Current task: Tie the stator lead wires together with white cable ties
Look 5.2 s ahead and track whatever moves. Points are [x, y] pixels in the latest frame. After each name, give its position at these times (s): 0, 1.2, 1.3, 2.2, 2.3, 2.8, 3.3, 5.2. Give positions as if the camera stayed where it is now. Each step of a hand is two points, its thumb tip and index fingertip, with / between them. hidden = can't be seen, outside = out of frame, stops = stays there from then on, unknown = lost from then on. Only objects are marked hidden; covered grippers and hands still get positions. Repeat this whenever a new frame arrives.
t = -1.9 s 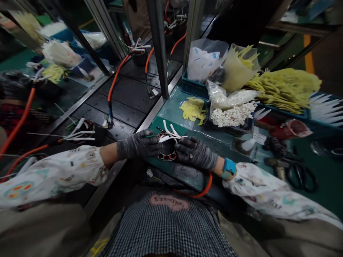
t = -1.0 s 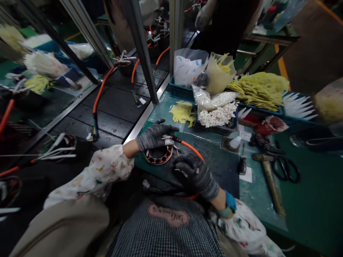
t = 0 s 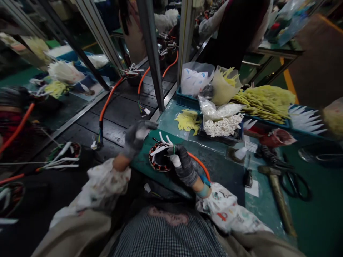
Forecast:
stator with white leads and orange cable: [161, 156] [164, 158] [165, 157] [165, 156] [165, 156] [163, 157] [164, 157] [157, 171]
green curved circuit board: [175, 149] hidden hidden [184, 152] [184, 151] [184, 151] [184, 151] hidden
yellow insulation piece: hidden [172, 155] [173, 155] [171, 165] [170, 163] [167, 160] [172, 163] hidden
left hand: [150, 130]/[160, 131] [164, 168]/[169, 154] [166, 172]/[171, 159] [165, 162]/[169, 164] [163, 162]/[167, 162] [159, 163]/[164, 164] [161, 165]/[168, 167] [159, 175]/[158, 153]

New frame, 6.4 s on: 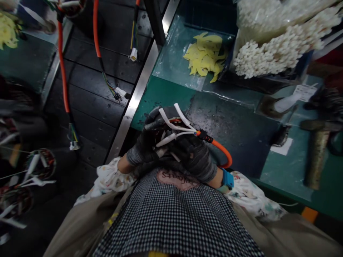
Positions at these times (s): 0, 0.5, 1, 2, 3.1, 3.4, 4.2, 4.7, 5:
stator with white leads and orange cable: [169, 136] [181, 135] [178, 134] [195, 127] [173, 108] [174, 107] [175, 109] stops
left hand: [168, 148]/[164, 119] [180, 150]/[178, 119] [176, 152]/[174, 120] [192, 142]/[195, 110] [166, 117]/[171, 99] [168, 124]/[178, 119] [180, 126]/[179, 120] [182, 125]/[179, 122] [184, 124]/[182, 122]
right hand: [172, 152]/[166, 149] [185, 139]/[181, 124] [183, 140]/[182, 123] [198, 137]/[197, 131] [180, 105]/[176, 103] [255, 82]/[264, 71] unknown

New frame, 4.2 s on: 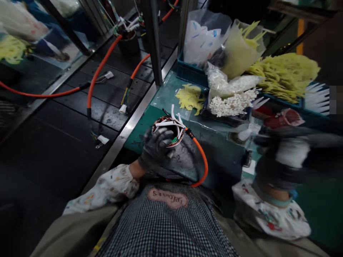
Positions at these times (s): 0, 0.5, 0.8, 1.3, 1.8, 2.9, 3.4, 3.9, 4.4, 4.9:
white cable tie: hidden [184, 152] [178, 151] [177, 148] [176, 144] hidden hidden hidden hidden hidden
left hand: [172, 147]/[171, 142] [173, 146]/[170, 144] [175, 146]/[174, 144] [174, 144]/[175, 141] [175, 145]/[174, 144] [173, 146]/[175, 143] [153, 138]/[162, 142] [165, 144]/[165, 141] [169, 145]/[168, 142] [170, 148]/[167, 143]

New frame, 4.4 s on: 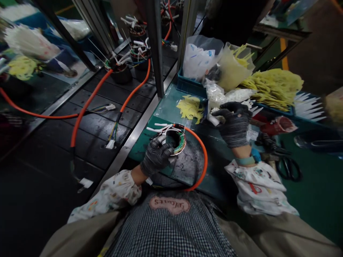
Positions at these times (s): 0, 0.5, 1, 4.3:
left hand: [173, 154]/[172, 150] [174, 156]/[171, 151] [175, 158]/[173, 150] [176, 130]/[173, 118]

